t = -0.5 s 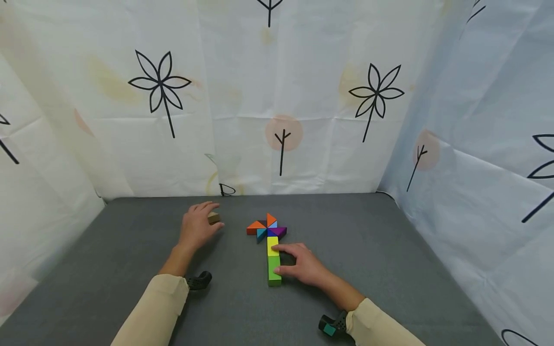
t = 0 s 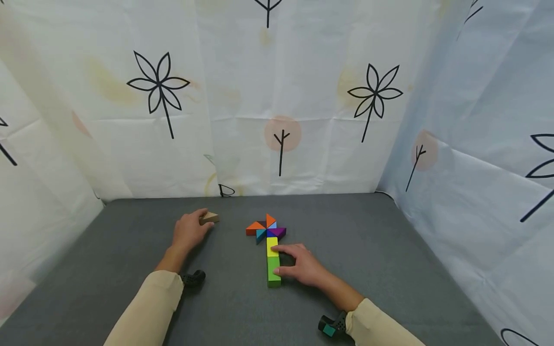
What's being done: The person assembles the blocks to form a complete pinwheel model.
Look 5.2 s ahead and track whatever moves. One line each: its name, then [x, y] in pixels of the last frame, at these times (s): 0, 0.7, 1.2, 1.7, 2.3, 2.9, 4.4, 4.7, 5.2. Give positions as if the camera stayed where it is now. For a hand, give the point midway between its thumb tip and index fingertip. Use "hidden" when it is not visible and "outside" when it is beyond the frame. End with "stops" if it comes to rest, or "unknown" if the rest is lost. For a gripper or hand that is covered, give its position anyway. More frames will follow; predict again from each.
natural wood triangular block: [209, 217] [211, 219] [211, 218] [218, 214] [234, 222] [246, 238] [260, 247] [262, 244] [262, 239]
left hand: [207, 217] [207, 215] [208, 217] [215, 214] [232, 223] [245, 240] [260, 258] [262, 257] [264, 253]

